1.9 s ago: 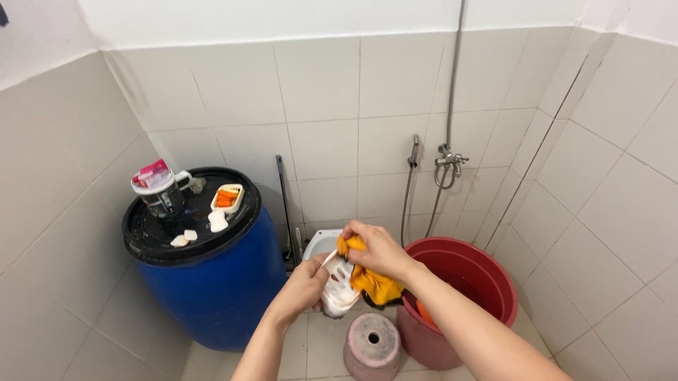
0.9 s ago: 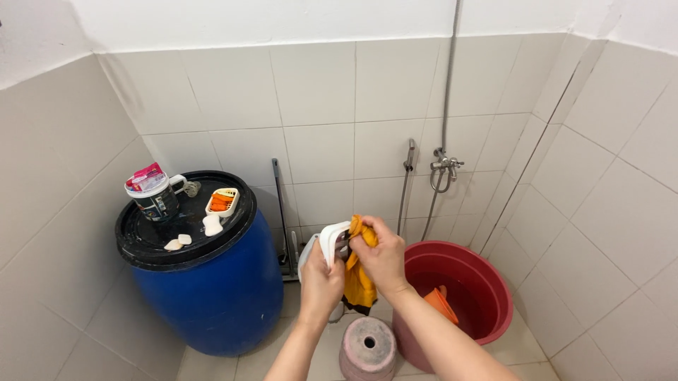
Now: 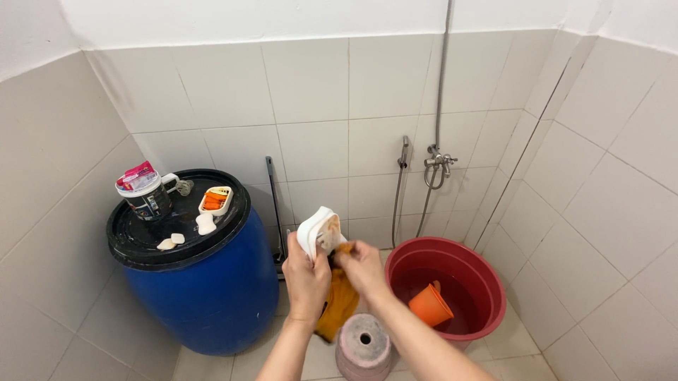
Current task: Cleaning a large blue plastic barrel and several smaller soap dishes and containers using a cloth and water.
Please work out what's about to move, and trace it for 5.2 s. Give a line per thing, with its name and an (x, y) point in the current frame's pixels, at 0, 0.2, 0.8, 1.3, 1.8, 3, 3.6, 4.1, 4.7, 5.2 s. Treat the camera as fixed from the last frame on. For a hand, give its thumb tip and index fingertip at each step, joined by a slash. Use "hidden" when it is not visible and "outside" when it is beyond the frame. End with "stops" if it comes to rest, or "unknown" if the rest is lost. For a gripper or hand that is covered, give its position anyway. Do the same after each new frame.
white slotted soap dish: (319, 233) (321, 233) (321, 234) (329, 259) (340, 239) (340, 234) (329, 245) (332, 253) (346, 278) (342, 278)
orange and black cloth: (339, 298) (348, 286) (345, 298) (356, 214) (355, 235) (356, 279) (353, 290) (359, 284) (377, 289) (375, 255)
left hand: (318, 242)/(309, 235) (322, 246)/(314, 239) (319, 244)/(309, 236) (320, 252)/(315, 241) (343, 255)/(334, 239) (340, 246)/(331, 236) (328, 255)/(316, 247) (334, 258)/(311, 246) (333, 266)/(338, 251) (326, 268)/(326, 257)
right hand: (338, 255)/(336, 250) (343, 247)/(343, 246) (344, 255)/(348, 249) (348, 231)/(360, 234) (356, 238)/(358, 236) (354, 253)/(349, 248) (358, 266)/(355, 263) (365, 264)/(367, 262) (370, 262)/(372, 251) (388, 241)/(385, 234)

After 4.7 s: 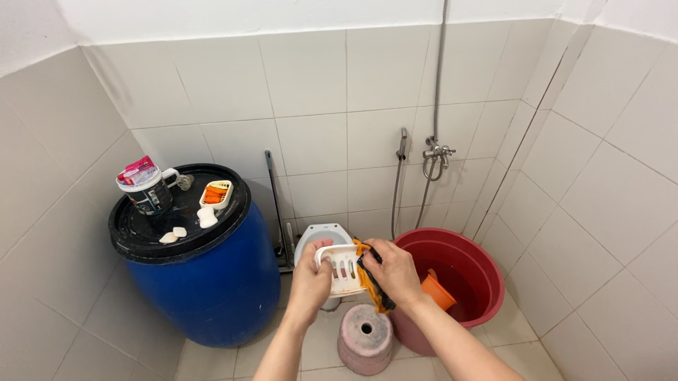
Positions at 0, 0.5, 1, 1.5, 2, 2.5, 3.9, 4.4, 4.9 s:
white slotted soap dish: (341, 270) (337, 270) (327, 258) (337, 246) (338, 259) (377, 313) (375, 303) (363, 304) (365, 307)
orange and black cloth: (372, 279) (369, 246) (355, 250) (348, 250) (361, 268) (386, 255) (352, 311) (340, 311) (342, 312)
orange water dipper: (436, 292) (436, 292) (436, 292) (436, 292) (436, 292) hidden (421, 292) (413, 297) (421, 306)
left hand: (328, 258)/(332, 243) (321, 261)/(321, 250) (322, 250)/(326, 249) (312, 246)/(319, 243) (315, 246)/(316, 243) (378, 294)/(375, 281) (363, 303)/(365, 305) (351, 303)/(352, 304) (352, 305)/(354, 307)
right hand: (364, 253)/(367, 243) (381, 232)/(379, 225) (337, 269)/(336, 258) (331, 270)/(326, 260) (360, 285)/(358, 267) (392, 241)/(387, 241) (421, 299)/(416, 292) (415, 296)/(412, 278) (419, 306)/(417, 307)

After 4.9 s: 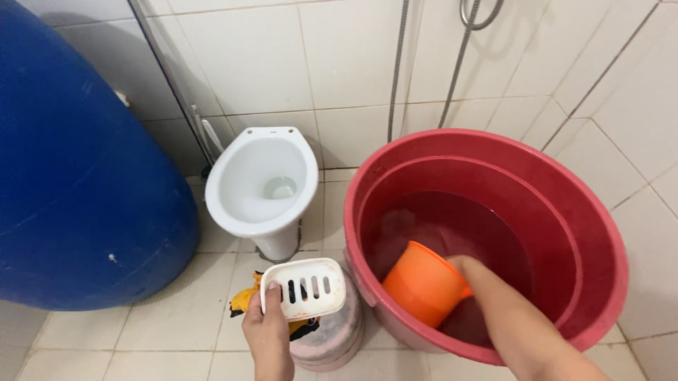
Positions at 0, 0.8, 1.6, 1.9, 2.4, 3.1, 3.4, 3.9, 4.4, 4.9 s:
white slotted soap dish: (303, 289) (297, 286) (293, 331) (296, 341) outside outside outside outside outside (117, 351)
orange and black cloth: (248, 300) (243, 300) (226, 321) (206, 314) (179, 336) (196, 317) outside (148, 261) outside outside
orange water dipper: (425, 284) (409, 256) (405, 238) (345, 227) (255, 123) outside outside outside outside (385, 180)
left hand: (272, 286)/(281, 286) (267, 284)/(275, 283) (262, 309)/(242, 313) (270, 320)/(251, 311) outside/(241, 370) (237, 352)/(189, 357) (180, 357)/(158, 342) outside/(143, 318) (179, 274)/(158, 279) (23, 309)/(59, 292)
right hand: (423, 276)/(420, 275) (435, 250)/(434, 230) (440, 258)/(441, 214) (399, 267)/(432, 175) (362, 194)/(345, 175) unknown

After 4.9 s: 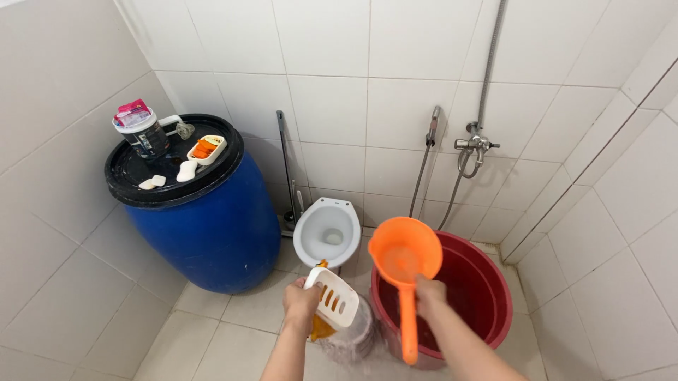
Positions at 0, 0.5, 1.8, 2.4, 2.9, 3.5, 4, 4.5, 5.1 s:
white slotted soap dish: (333, 297) (311, 299) (206, 351) (216, 354) (213, 327) (210, 301) (212, 280) (213, 279) (204, 288)
orange and black cloth: (321, 324) (310, 335) (211, 330) (205, 322) (240, 325) (265, 294) (220, 325) (220, 328) (237, 305)
orange water dipper: (406, 254) (418, 296) stops
left hand: (319, 284)/(317, 281) (293, 285)/(294, 284) (193, 333)/(205, 320) (198, 334)/(214, 321) (192, 322)/(203, 309) (184, 296)/(189, 283) (207, 288)/(205, 278) (210, 287)/(202, 279) (194, 289)/(194, 278)
right hand: (417, 273)/(413, 280) (327, 301)/(314, 306) (214, 326)/(220, 308) (207, 316)/(214, 299) (243, 314)/(248, 305) (266, 287)/(268, 275) (218, 323)/(220, 309) (216, 323)/(218, 310) (248, 309)/(248, 295)

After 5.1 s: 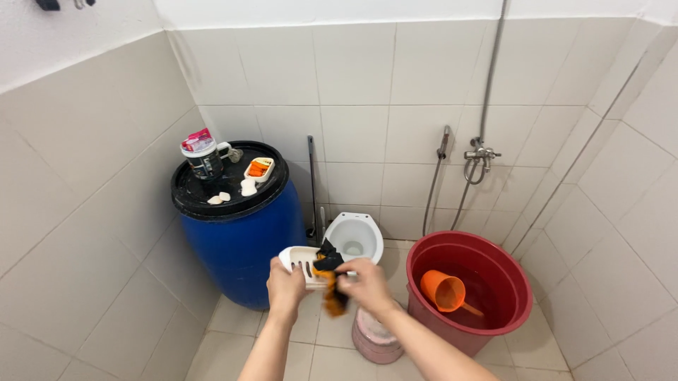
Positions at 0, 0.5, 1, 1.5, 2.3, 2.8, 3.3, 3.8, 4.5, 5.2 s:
white slotted soap dish: (303, 266) (344, 298) (329, 272) (348, 284) (250, 263) (249, 219) (242, 188) (235, 188) (224, 208) (199, 204)
orange and black cloth: (332, 277) (334, 268) (360, 285) (357, 250) (296, 271) (271, 261) (224, 204) (231, 222) (240, 247) (217, 174)
left hand: (298, 265)/(291, 259) (332, 274)/(335, 269) (315, 264)/(314, 258) (343, 264)/(340, 280) (247, 271)/(259, 273) (237, 225)/(251, 225) (234, 191)/(242, 195) (219, 188)/(235, 195) (214, 215)/(226, 216) (193, 205)/(198, 207)
right hand: (342, 279)/(340, 269) (336, 266)/(339, 256) (359, 267)/(355, 262) (361, 252)/(359, 238) (303, 237)/(296, 246) (271, 223)/(244, 248) (257, 219)/(249, 226) (244, 221)/(238, 229) (229, 218)/(228, 228) (211, 173)/(216, 174)

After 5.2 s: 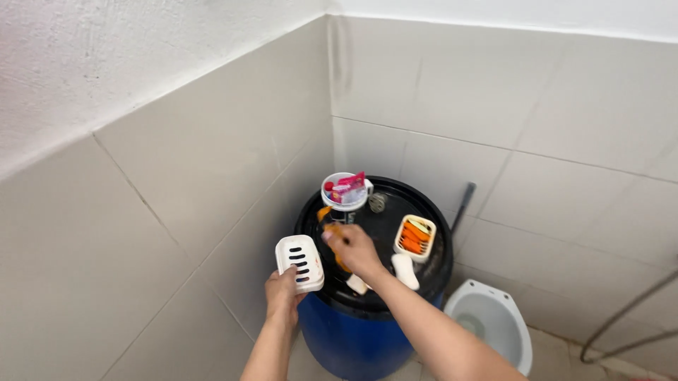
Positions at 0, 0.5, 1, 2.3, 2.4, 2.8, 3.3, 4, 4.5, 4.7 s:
white slotted soap dish: (300, 264) (299, 240) (307, 231) (335, 232) (334, 234) (330, 233) (309, 226) (304, 216) (332, 204) (334, 207)
orange and black cloth: (335, 235) (322, 253) stops
black and white tub of sachets: (344, 197) (335, 191) (349, 198) (397, 179) stops
small pink sachet: hidden hidden (327, 183) (327, 183) (327, 183) (327, 183) (322, 188) (334, 168) (408, 176) (407, 177)
left hand: (293, 266)/(297, 264) (292, 239)/(295, 240) (300, 230)/(303, 231) (328, 229)/(328, 232) (327, 230)/(327, 233) (323, 229)/(324, 232) (301, 220)/(301, 223) (295, 213)/(297, 215) (322, 200)/(322, 203) (326, 200)/(326, 206)
right hand: (328, 235)/(332, 232) (338, 214)/(347, 200) (352, 220)/(365, 208) (385, 198)/(400, 195) (384, 198)/(400, 195) (385, 203)/(413, 190) (325, 195)/(333, 185) (335, 172)/(339, 169) (408, 180)/(410, 177) (421, 185)/(414, 179)

